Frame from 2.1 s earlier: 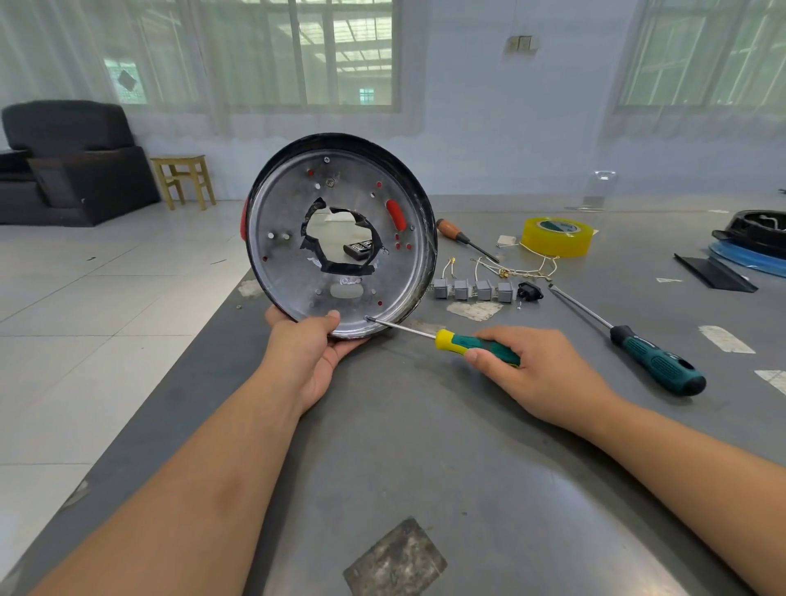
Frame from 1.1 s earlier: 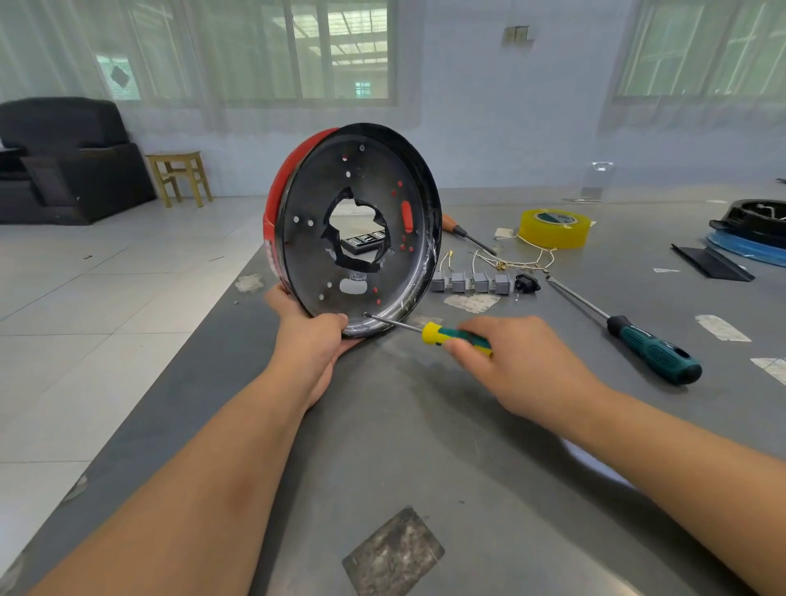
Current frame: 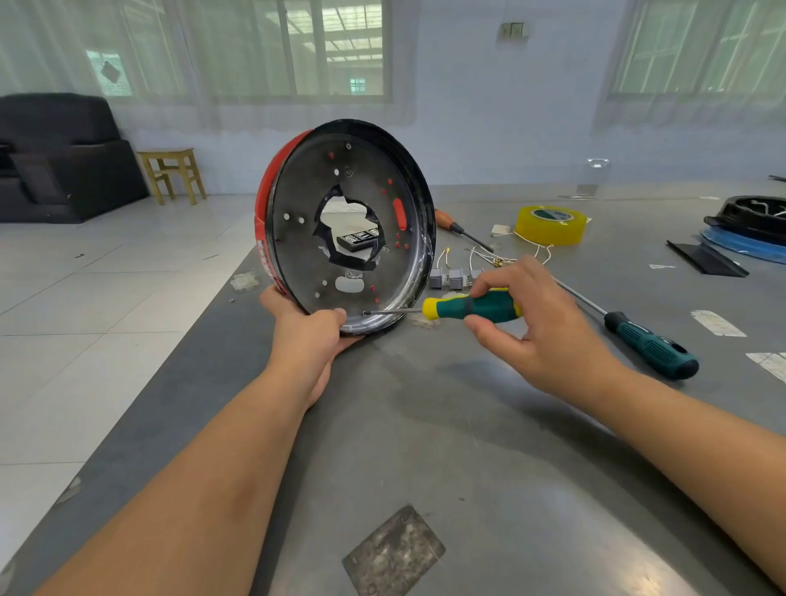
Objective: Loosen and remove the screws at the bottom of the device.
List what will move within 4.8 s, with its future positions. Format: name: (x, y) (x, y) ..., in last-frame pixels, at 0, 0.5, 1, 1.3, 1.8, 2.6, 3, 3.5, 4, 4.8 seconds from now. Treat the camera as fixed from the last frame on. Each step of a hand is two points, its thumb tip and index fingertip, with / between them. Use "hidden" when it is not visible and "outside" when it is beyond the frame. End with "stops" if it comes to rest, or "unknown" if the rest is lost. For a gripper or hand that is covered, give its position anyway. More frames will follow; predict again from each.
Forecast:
yellow and green screwdriver: (443, 308) (445, 314) (449, 318) (448, 319) (448, 316) (452, 316) (450, 319) (452, 320) (458, 313) (469, 316)
left hand: (339, 314)/(307, 285) (332, 283)/(308, 281) (325, 280)/(301, 287) stops
right hand: (470, 318)/(473, 292) (482, 310)/(483, 271) (490, 313)/(496, 262) (482, 315)/(493, 271) (484, 308)/(507, 262) (492, 304)/(509, 264) (484, 325)/(497, 268) (483, 309)/(496, 268) (488, 314)/(496, 271) (503, 317)/(499, 292)

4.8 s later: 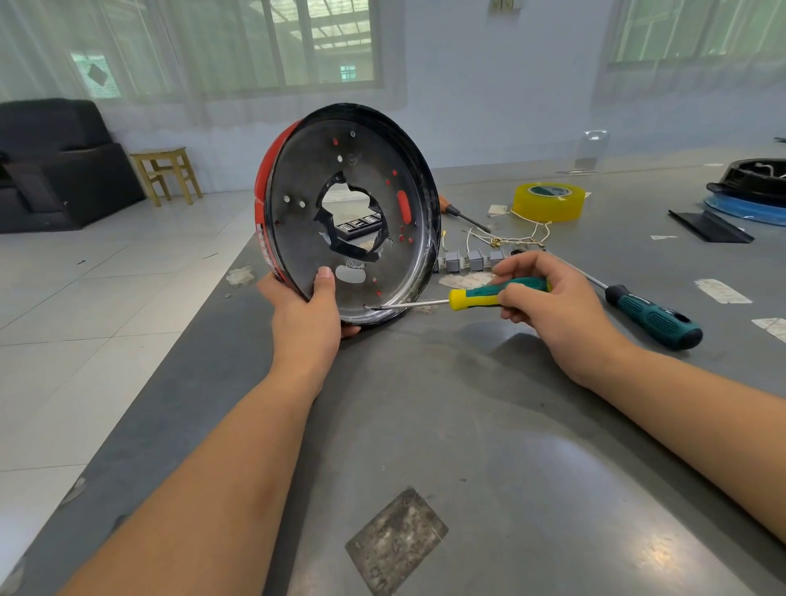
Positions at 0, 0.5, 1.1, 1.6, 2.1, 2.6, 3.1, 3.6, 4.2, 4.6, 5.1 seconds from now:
round red and black appliance housing: (349, 215) (348, 216) (341, 215) (334, 215) (336, 214) (336, 215) (340, 214) (340, 214) (350, 217) (385, 217) (365, 200)
yellow and green screwdriver: (467, 297) (469, 319) (453, 346) stops
small silver screw: (367, 307) (387, 330) (387, 330) (387, 333) (438, 309) (479, 291) (513, 275) (517, 276) hidden hidden hidden
small silver screw: hidden hidden hidden hidden hidden hidden hidden hidden (424, 242) (448, 253) (423, 264)
left hand: (319, 266)/(296, 272) (317, 266)/(296, 272) (317, 267)/(295, 275) (314, 268)/(290, 276) (314, 268)/(291, 275) (313, 266)/(291, 274) (315, 266)/(292, 272) (314, 266)/(293, 273) (305, 258)/(300, 266) (291, 236)/(333, 261) (350, 269)/(349, 273)
right hand: (500, 296)/(494, 271) (506, 301)/(495, 284) (488, 357)/(466, 335) (394, 322)/(390, 319) (402, 316)/(404, 318) (539, 276)/(530, 269) (517, 273)/(516, 269) (526, 273)/(521, 271) (492, 215)/(491, 226) (471, 213)/(458, 236) (419, 250)/(415, 256)

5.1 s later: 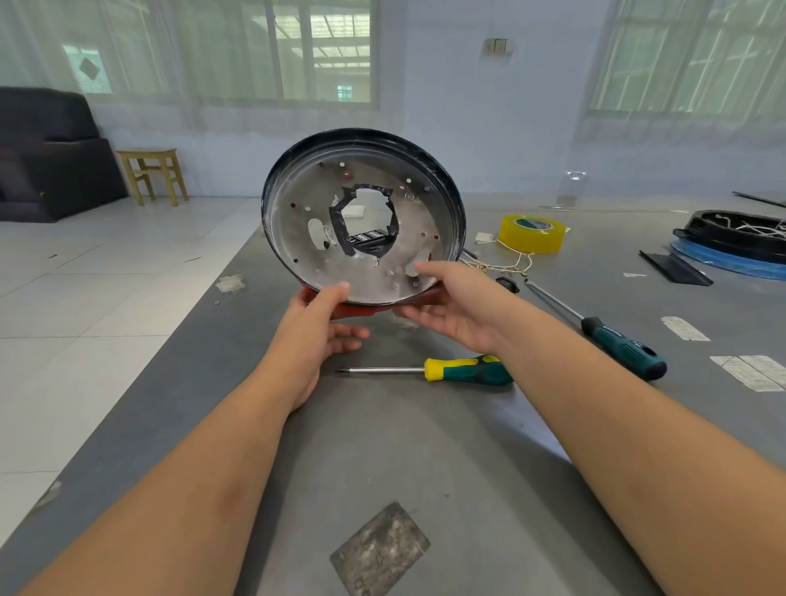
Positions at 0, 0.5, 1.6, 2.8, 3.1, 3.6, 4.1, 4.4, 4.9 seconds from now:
round red and black appliance housing: (365, 221) (352, 226) (344, 227) (369, 238) (370, 238) (365, 237) (368, 237) (371, 238) (358, 235)
yellow and green screwdriver: (436, 370) (436, 370) (439, 355) (441, 351) (443, 346) (438, 348) (424, 341) (427, 338) (440, 323)
small silver screw: (415, 285) (376, 307) (344, 303) (366, 322) (367, 322) (367, 322) (370, 325) (370, 324) (363, 321)
left hand: (346, 285)/(343, 288) (331, 269)/(324, 280) (329, 300)/(311, 288) (336, 303)/(321, 284) (339, 305)/(322, 281) (339, 307)/(319, 284) (341, 307)/(318, 283) (340, 306)/(317, 281) (332, 304)/(313, 283)
right hand: (413, 271)/(408, 277) (403, 286)/(395, 288) (459, 364)/(454, 355) (453, 348)/(455, 369) (458, 336)/(441, 367) (449, 339)/(462, 377) (480, 352)/(451, 334) (454, 356)/(436, 339) (465, 314)/(466, 301)

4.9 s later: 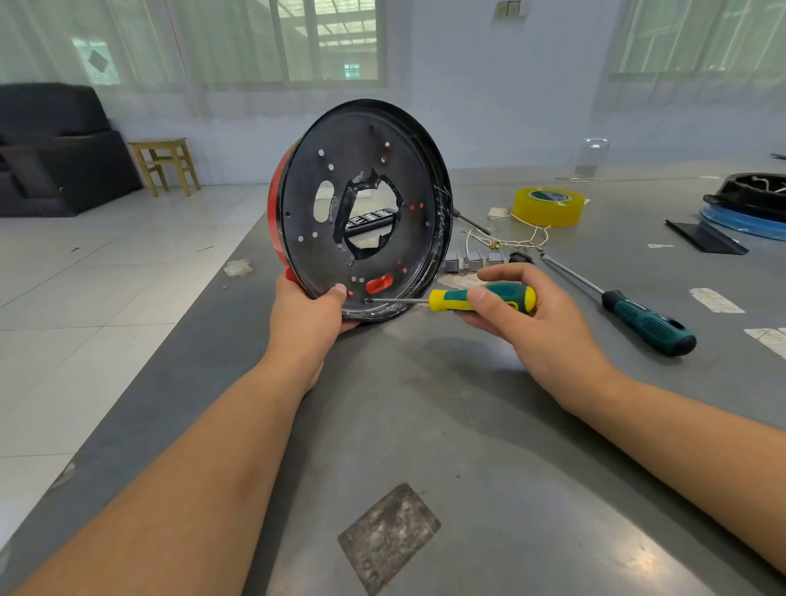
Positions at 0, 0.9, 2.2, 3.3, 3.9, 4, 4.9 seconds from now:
right hand: (475, 289)/(477, 276) (490, 295)/(493, 273) (495, 293)/(495, 255) (490, 296)/(499, 255) (486, 300)/(485, 254) (492, 292)/(484, 253) (495, 299)/(504, 267)

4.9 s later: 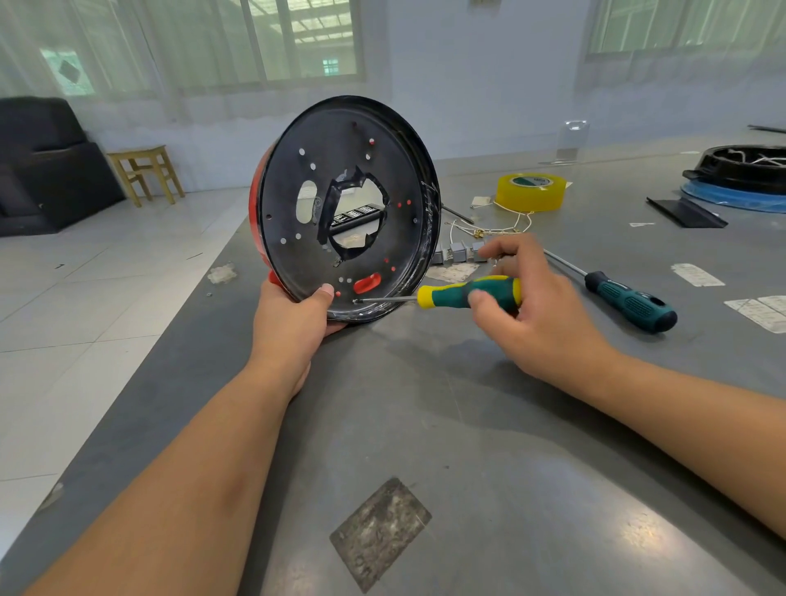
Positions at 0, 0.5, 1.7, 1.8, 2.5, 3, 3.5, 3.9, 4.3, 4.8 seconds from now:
yellow and green screwdriver: (437, 296) (445, 297) (453, 324) (452, 332) (429, 347) (500, 333) (459, 354) stops
small silver screw: (355, 301) (355, 301) (358, 346) (356, 351) (357, 356) (359, 354) hidden hidden hidden (505, 262)
right hand: (476, 289)/(483, 256) (471, 299)/(480, 259) (482, 336)/(471, 314) (482, 341)/(468, 319) (384, 355)/(396, 342) (359, 347)/(359, 342) (372, 310)/(371, 311) (520, 262)/(511, 264) (515, 255)/(513, 234) (517, 245)/(516, 246)

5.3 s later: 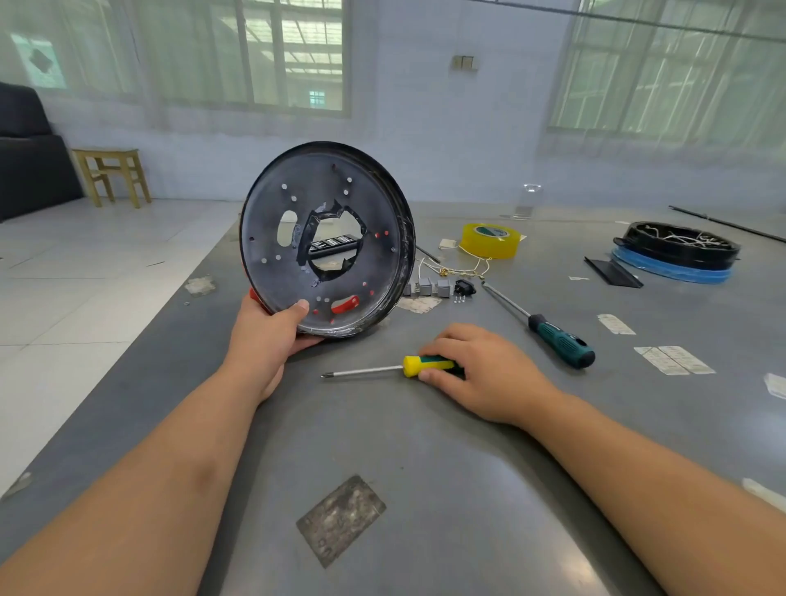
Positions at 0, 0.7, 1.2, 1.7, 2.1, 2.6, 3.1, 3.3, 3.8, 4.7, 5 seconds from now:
round red and black appliance housing: (328, 240) (336, 243) (353, 247) (366, 260) (390, 237) (375, 241) (352, 241) (334, 242) (331, 240) (299, 222) (296, 219)
yellow and green screwdriver: (415, 365) (504, 315) (516, 327) (516, 327) (516, 327) (516, 327) (516, 327) (509, 324) (493, 317) (369, 353) (367, 356)
left hand: (306, 302)/(290, 280) (309, 304)/(295, 283) (313, 299)/(307, 287) (280, 253)/(318, 291) (349, 264)/(344, 283) (346, 294)/(341, 291) (347, 309)/(336, 301) (336, 309)/(319, 301) (334, 308)/(318, 302) (305, 298)/(289, 284) (304, 298)/(286, 282)
right hand: (421, 369)/(420, 352) (529, 329)/(527, 327) (425, 293)/(429, 296) (445, 262)/(424, 281) (426, 299)/(414, 295) (414, 304)/(407, 300) (419, 285)/(416, 298) (475, 304)/(479, 301) (510, 337)/(501, 318) (364, 346)/(350, 343) (362, 351)/(346, 350)

